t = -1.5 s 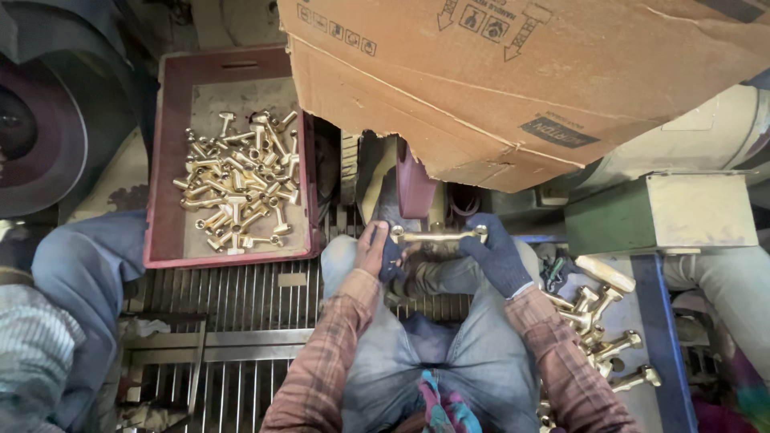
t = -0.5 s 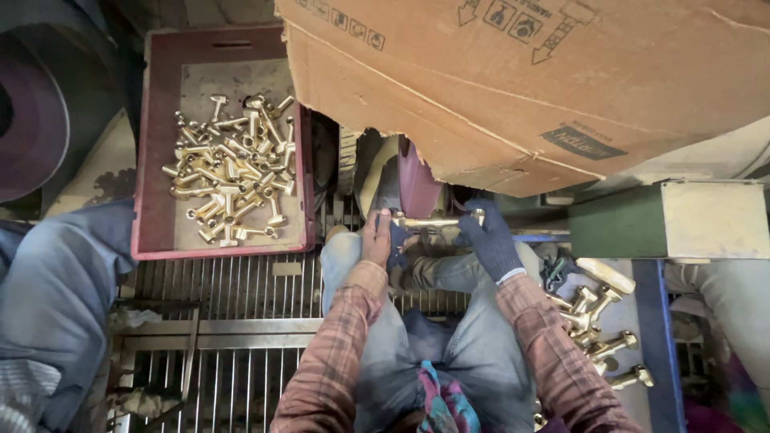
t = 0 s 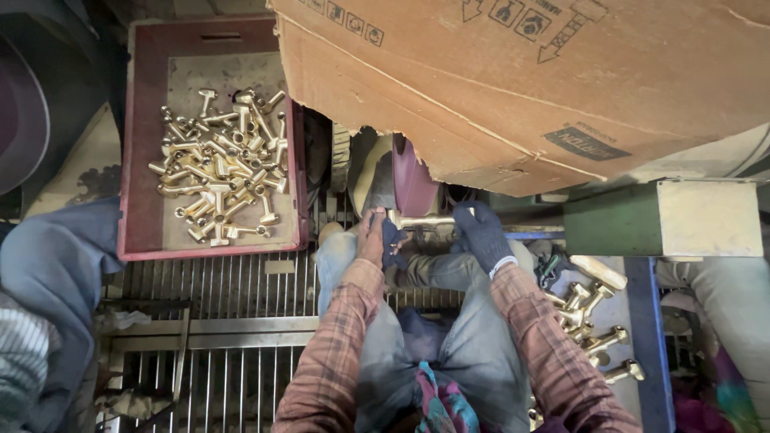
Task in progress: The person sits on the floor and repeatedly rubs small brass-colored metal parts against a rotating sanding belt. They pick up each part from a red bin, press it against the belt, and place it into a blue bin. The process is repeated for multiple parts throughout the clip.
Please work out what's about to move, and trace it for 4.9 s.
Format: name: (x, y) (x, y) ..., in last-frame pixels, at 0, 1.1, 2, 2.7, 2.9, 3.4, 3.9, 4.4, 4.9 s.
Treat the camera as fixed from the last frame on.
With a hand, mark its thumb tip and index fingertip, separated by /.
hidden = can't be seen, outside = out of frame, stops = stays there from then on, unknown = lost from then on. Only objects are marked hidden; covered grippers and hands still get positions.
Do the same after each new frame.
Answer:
long brass three-port pipe fitting: (431, 220) (437, 230) (430, 216) (421, 262) (405, 254) (390, 225) (386, 220) (385, 217) (381, 215)
left hand: (382, 209)/(386, 214) (386, 223)/(388, 230) (381, 206)/(387, 213) (383, 276)/(376, 251) (367, 266)/(358, 241) (361, 238)/(348, 215) (357, 218)/(349, 208) (355, 209)/(352, 208) (346, 197)/(343, 213)
right hand: (458, 212)/(455, 211) (464, 222)/(462, 228) (454, 206)/(456, 218) (453, 270)/(452, 245) (456, 261)/(447, 239) (429, 226)/(430, 207) (426, 220)/(424, 210) (428, 212)/(418, 209) (426, 201)/(417, 213)

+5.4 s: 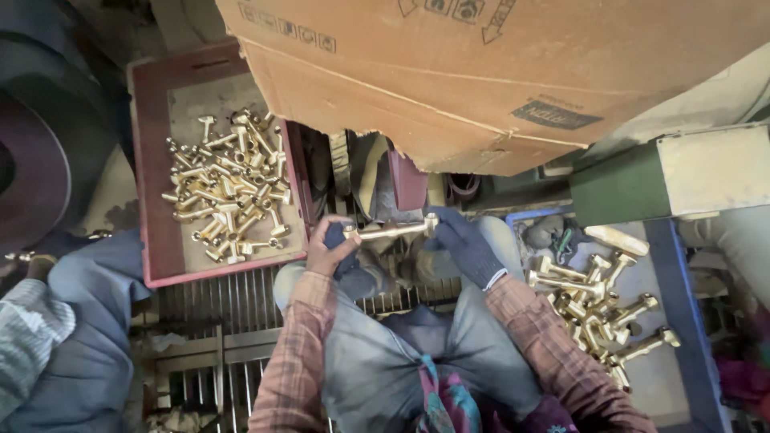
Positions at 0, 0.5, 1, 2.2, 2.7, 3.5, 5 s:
long brass three-port pipe fitting: (392, 232) (389, 218) (392, 232) (432, 218) (433, 213) (442, 226) (406, 242)
left hand: (358, 240)/(347, 226) (352, 216)/(355, 207) (352, 231)/(358, 233) (384, 211)/(390, 217) (385, 210)/(392, 218) (380, 224)/(385, 230) (362, 247)/(356, 232)
right hand: (440, 229)/(429, 217) (430, 209)/(424, 210) (429, 213)/(430, 218) (456, 209)/(458, 200) (451, 200)/(451, 208) (469, 232)/(474, 210) (450, 241)/(445, 217)

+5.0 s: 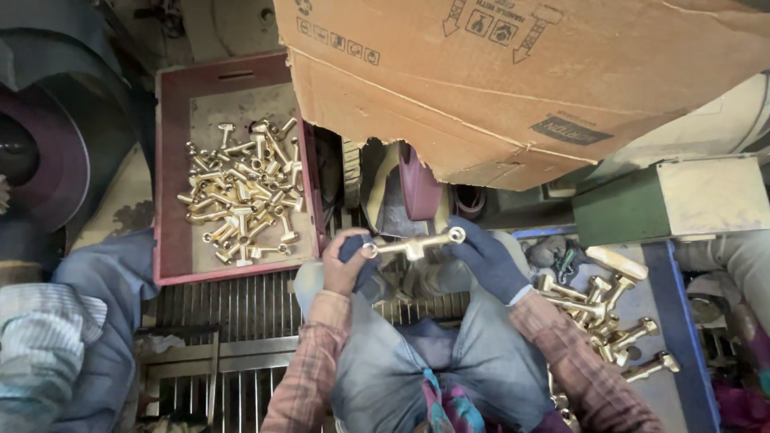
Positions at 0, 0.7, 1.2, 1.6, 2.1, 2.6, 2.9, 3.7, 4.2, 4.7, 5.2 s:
long brass three-port pipe fitting: (414, 245) (397, 227) (396, 225) (395, 224) (389, 228) (400, 226) (397, 221) (420, 295) (425, 295) (434, 283) (445, 268)
left hand: (371, 249)/(365, 234) (360, 217)/(360, 218) (358, 224)/(357, 218) (360, 215)/(357, 224) (351, 224)/(352, 228) (365, 226)/(361, 216) (364, 217)/(367, 209) (400, 302)/(396, 282) (353, 302)/(335, 292) (347, 214)/(338, 207) (366, 239)/(370, 242)
right hand: (457, 246)/(453, 223) (435, 224)/(433, 213) (437, 219)/(431, 213) (438, 211)/(431, 218) (434, 221)/(428, 224) (440, 223)/(434, 212) (438, 212)/(430, 212) (408, 291)/(405, 289) (432, 317)/(436, 315) (446, 284)/(454, 263) (476, 264)/(476, 252)

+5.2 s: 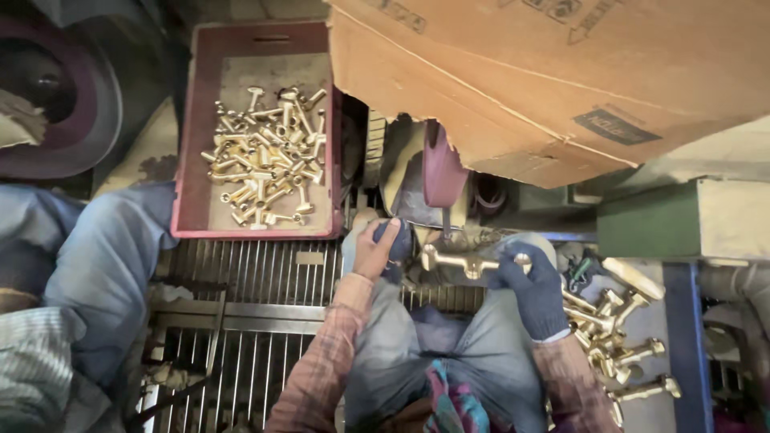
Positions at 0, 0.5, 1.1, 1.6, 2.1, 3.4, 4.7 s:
long brass three-port pipe fitting: (473, 263) (468, 224) (465, 211) (471, 216) (471, 220) (486, 289) (483, 288)
left hand: (395, 222)/(398, 226) (413, 205)/(420, 214) (416, 199)/(421, 209) (422, 212)/(427, 216) (413, 204)/(420, 208) (427, 266)/(432, 269) (427, 268)/(428, 277)
right hand: (506, 264)/(508, 252) (495, 227)/(502, 208) (488, 203)/(487, 206) (486, 228)/(490, 212) (495, 225)/(504, 207) (524, 298)/(527, 287) (521, 295)/(521, 286)

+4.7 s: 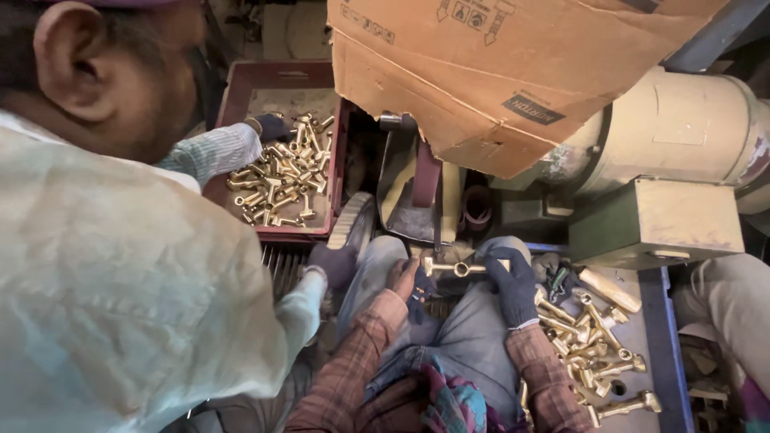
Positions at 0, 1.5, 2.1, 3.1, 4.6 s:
long brass three-port pipe fitting: (463, 268) (412, 216) (412, 204) (409, 203) (434, 210)
left hand: (416, 257)/(417, 267) (386, 222)/(377, 203) (387, 209)/(381, 194) (382, 188)/(380, 202) (384, 203)/(391, 206)
right hand: (491, 264)/(492, 258) (446, 219)/(442, 204) (447, 201)/(443, 196) (442, 202)/(436, 211) (455, 205)/(456, 206)

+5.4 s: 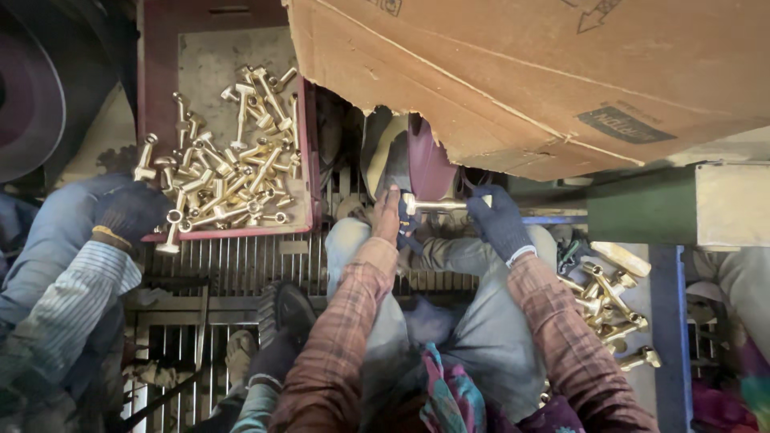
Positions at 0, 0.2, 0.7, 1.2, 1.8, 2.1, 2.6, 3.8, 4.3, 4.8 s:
long brass three-port pipe fitting: (448, 204) (445, 205) (442, 204) (455, 229) (446, 206) (443, 211) (448, 209) (404, 203) (399, 202) (396, 200)
left hand: (394, 187)/(405, 195) (395, 188)/(402, 194) (398, 195)/(408, 201) (390, 214)/(401, 215) (392, 192)/(403, 202) (395, 194)/(408, 210) (405, 198)/(401, 196) (370, 208)/(362, 191) (364, 189)/(363, 190) (360, 179)/(355, 198)
right hand: (471, 203)/(473, 194) (469, 198)/(469, 199) (469, 192)/(469, 199) (481, 234)/(486, 218) (470, 202)/(469, 206) (463, 199)/(464, 208) (472, 209)/(477, 197) (448, 206)/(444, 193) (444, 199)/(435, 193) (444, 186)/(434, 202)

